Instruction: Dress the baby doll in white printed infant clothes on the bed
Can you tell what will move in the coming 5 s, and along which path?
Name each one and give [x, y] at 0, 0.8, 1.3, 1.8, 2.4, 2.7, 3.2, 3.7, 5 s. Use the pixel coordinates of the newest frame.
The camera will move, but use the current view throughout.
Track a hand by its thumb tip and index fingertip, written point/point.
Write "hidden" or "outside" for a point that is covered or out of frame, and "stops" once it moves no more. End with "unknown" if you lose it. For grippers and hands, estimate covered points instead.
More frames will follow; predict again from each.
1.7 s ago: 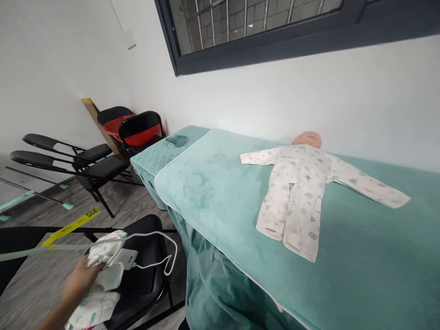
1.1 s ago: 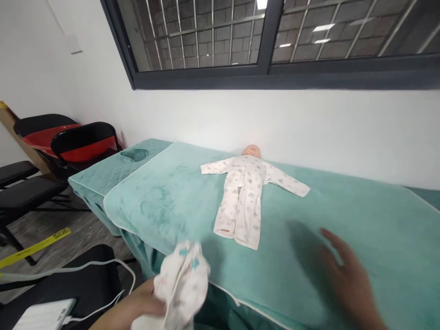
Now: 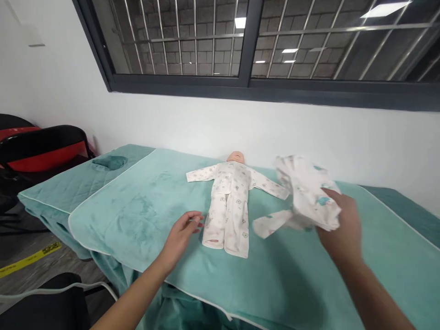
white baby clothes with teal prints: [306, 197] [338, 238] stops
left hand: [202, 217]/[204, 215] [229, 166]/[234, 162] [230, 165]/[239, 160] [230, 167]/[238, 167] [228, 168]/[237, 167] [229, 165]/[236, 166] [229, 166]/[236, 167] [230, 176]/[236, 176] [230, 178]/[235, 177]
right hand: [313, 212]/[312, 195] [246, 177]/[245, 173] [237, 163]/[240, 167] [243, 165]/[243, 168] [235, 168]/[238, 173] [238, 167]/[240, 172] [238, 166]/[240, 170] [239, 172]/[242, 174] [237, 175]/[238, 179]

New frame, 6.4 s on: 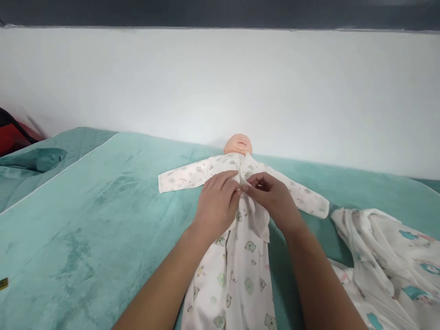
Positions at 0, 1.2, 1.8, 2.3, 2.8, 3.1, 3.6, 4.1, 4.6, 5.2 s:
white printed baby shirt: [241, 183] [279, 197] [270, 198] [289, 195] [274, 211] [275, 210] [275, 213] [275, 215] [275, 215] [277, 192]
left hand: [237, 191]/[239, 196] [175, 169]/[170, 172] [172, 189]/[183, 170] [210, 171]/[212, 162] [199, 159]/[203, 158] [195, 162]/[204, 155] [195, 177]/[207, 164] [191, 176]/[201, 162] [191, 176]/[200, 162] [192, 173]/[198, 167]
right hand: [243, 187]/[250, 188] [303, 190]/[307, 191] [276, 186]/[266, 172] [264, 180]/[252, 168] [275, 185]/[266, 169] [277, 186]/[269, 170] [273, 185]/[268, 169] [270, 185]/[266, 169] [273, 183]/[266, 168] [198, 172]/[200, 169]

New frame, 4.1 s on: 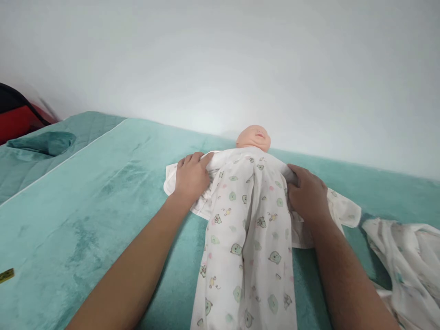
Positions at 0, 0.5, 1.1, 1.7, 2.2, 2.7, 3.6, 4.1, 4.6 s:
white printed baby shirt: [296, 220] [296, 220] [301, 195] [199, 195] [213, 194] [207, 193] [292, 215] [294, 210] [299, 215]
baby doll: [250, 165] [250, 165] [254, 164] [255, 163] [276, 171] [264, 170] [242, 165] [234, 158] [230, 163]
left hand: [202, 169]/[213, 155] [202, 169]/[212, 155] [203, 167]/[209, 160] [202, 167]/[210, 158] [200, 174]/[208, 165] [197, 165]/[196, 162] [287, 180]/[281, 176] [281, 171]/[284, 166] [279, 171]/[280, 166]
right hand: [290, 185]/[286, 167] [295, 184]/[288, 166] [210, 165]/[212, 163] [206, 168]/[215, 165] [236, 160]/[247, 156] [230, 158]/[226, 156] [307, 183]/[296, 169] [324, 185]/[320, 168] unknown

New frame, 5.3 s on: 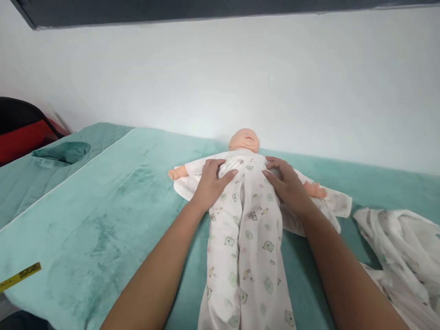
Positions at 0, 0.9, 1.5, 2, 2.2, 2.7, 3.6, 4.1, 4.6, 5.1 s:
white printed baby pants: [244, 238] [244, 265] [245, 281] [243, 296] [243, 295] [243, 304] [242, 318] [244, 312] [245, 310] [245, 309]
left hand: [235, 171]/[228, 164] [234, 202]/[225, 193] [216, 213]/[209, 216] [225, 250]/[210, 245] [220, 244]/[204, 249] [226, 282]/[215, 257] outside/[215, 273] outside/[217, 283] outside/[217, 283] outside/[218, 284]
right hand: [264, 173]/[266, 170] [271, 204]/[277, 204] [274, 223]/[281, 229] [264, 257]/[274, 255] [265, 251]/[278, 259] [264, 300]/[270, 278] outside/[272, 291] outside/[273, 301] outside/[274, 303] outside/[273, 302]

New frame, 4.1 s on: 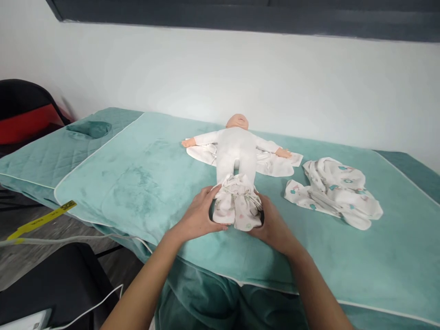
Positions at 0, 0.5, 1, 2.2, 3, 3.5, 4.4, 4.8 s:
white printed baby pants: [236, 204] [237, 203] [237, 202] [239, 201] [241, 204] [248, 237] [270, 225] [255, 201]
left hand: [229, 230]/[222, 185] [228, 230]/[222, 186] [229, 230]/[223, 186] [233, 231]/[227, 185] [235, 223]/[230, 188] [226, 235]/[239, 210] [243, 162]/[235, 167] [218, 126]/[202, 136]
right hand: [245, 227]/[251, 194] [247, 226]/[252, 195] [248, 225]/[252, 194] [247, 226]/[256, 192] [252, 224]/[253, 208] [263, 249]/[261, 246] [273, 190]/[277, 188] [272, 156]/[291, 161]

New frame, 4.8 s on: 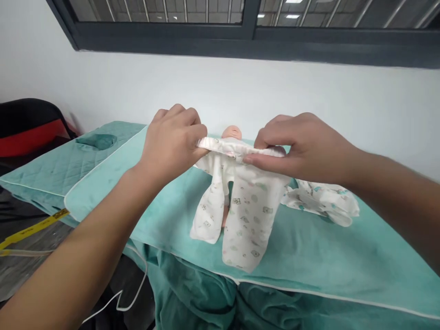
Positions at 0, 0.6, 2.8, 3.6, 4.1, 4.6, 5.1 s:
white printed baby shirt: [259, 169] [259, 169] [259, 169] [259, 169] [234, 164] [241, 175] [242, 185]
white printed baby pants: [237, 192] [236, 185] [201, 180] [201, 180] [194, 196] [191, 200] [204, 193]
baby doll: [232, 135] hidden [203, 144] [178, 142] [174, 140] stops
left hand: [211, 138]/[199, 146] [213, 129]/[200, 131] [191, 133]/[200, 141] unknown
right hand: [246, 160]/[263, 163] [257, 132]/[280, 140] [210, 120]/[211, 125] [214, 144]/[221, 147] [211, 154]/[213, 153] [206, 190]/[211, 194] [219, 197]/[222, 194]

